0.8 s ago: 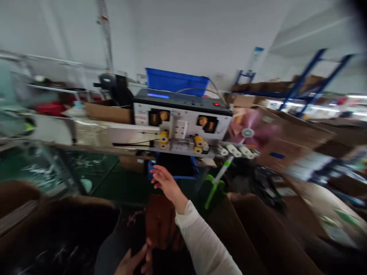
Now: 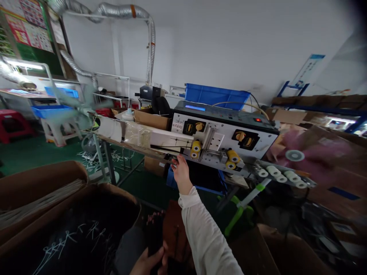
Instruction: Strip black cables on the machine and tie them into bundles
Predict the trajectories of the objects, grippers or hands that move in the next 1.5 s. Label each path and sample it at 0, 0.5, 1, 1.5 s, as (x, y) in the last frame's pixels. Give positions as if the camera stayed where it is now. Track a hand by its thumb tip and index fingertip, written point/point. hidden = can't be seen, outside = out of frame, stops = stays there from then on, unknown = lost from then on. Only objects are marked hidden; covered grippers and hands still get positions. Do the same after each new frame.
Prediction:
bundle of black cables: (154, 241) (152, 241) (152, 242) (158, 232)
few stripped black cables: (165, 149) (166, 150) (168, 150) (177, 236)
left hand: (164, 246)/(167, 248) (162, 246)/(165, 247) (162, 245)/(165, 246) (167, 231)/(168, 232)
right hand: (178, 156)/(180, 155) (178, 153)/(179, 152) (182, 154)/(180, 152) (174, 217)/(171, 224)

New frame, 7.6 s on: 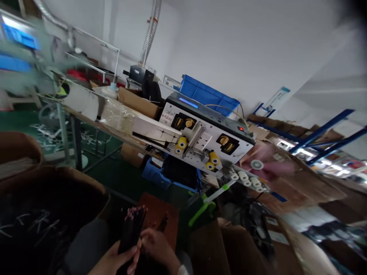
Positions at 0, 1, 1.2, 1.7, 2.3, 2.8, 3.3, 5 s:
bundle of black cables: (130, 241) (121, 240) (119, 240) (115, 240) (127, 234) (132, 238) (132, 236) (114, 240)
few stripped black cables: (149, 142) (149, 142) (149, 139) (151, 141) (142, 241) hidden hidden hidden
left hand: (139, 245)/(139, 251) (130, 248)/(132, 247) (129, 248)/(132, 249) (128, 244)/(129, 244) (139, 231)/(138, 232) (140, 237)/(140, 235) (138, 238)/(141, 236) (125, 240)/(129, 234)
right hand: (142, 240)/(140, 237) (163, 149)/(163, 149) (163, 146)/(163, 148) (167, 147)/(164, 144) (142, 218)/(136, 224) (144, 207)/(143, 194) (140, 211)/(138, 200) (166, 139)/(161, 140)

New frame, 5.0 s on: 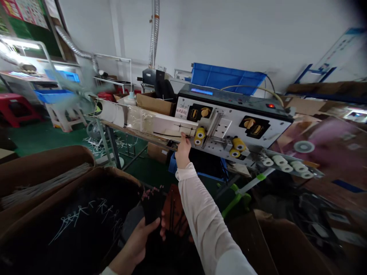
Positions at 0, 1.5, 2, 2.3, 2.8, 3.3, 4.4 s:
bundle of black cables: (153, 218) (182, 210) (211, 151) (213, 150) (215, 151) (220, 153) (168, 158)
left hand: (161, 219)/(164, 214) (194, 212)/(192, 206) (220, 148)/(223, 146) (224, 133)/(229, 135) (226, 132)/(230, 131) (232, 133)/(234, 133) (183, 155)/(184, 153)
right hand: (184, 132)/(179, 134) (198, 191)/(201, 170) (187, 194)/(201, 165) (185, 189)/(195, 175) (180, 205)/(182, 200) (189, 202)/(188, 199) (199, 204)/(199, 203)

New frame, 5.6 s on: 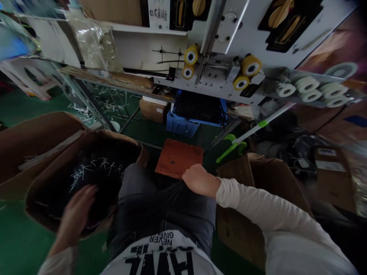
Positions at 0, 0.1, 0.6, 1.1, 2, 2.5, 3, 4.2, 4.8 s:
bundle of black cables: (158, 200) (156, 197) (170, 171) (168, 166) (161, 151) (190, 73) (214, 77) (198, 80) (125, 94)
left hand: (95, 190)/(96, 188) (155, 187)/(156, 174) (183, 169)/(181, 168) (179, 167)/(179, 166) (176, 133)/(172, 135) (213, 5)/(209, 6) unknown
right hand: (189, 179)/(191, 185) (186, 177)/(186, 182) (183, 157)/(176, 140) (176, 146)/(175, 132) (155, 166)/(157, 150) (153, 155)/(155, 153) (172, 153)/(173, 152) (182, 149)/(181, 152) (181, 153)/(181, 154)

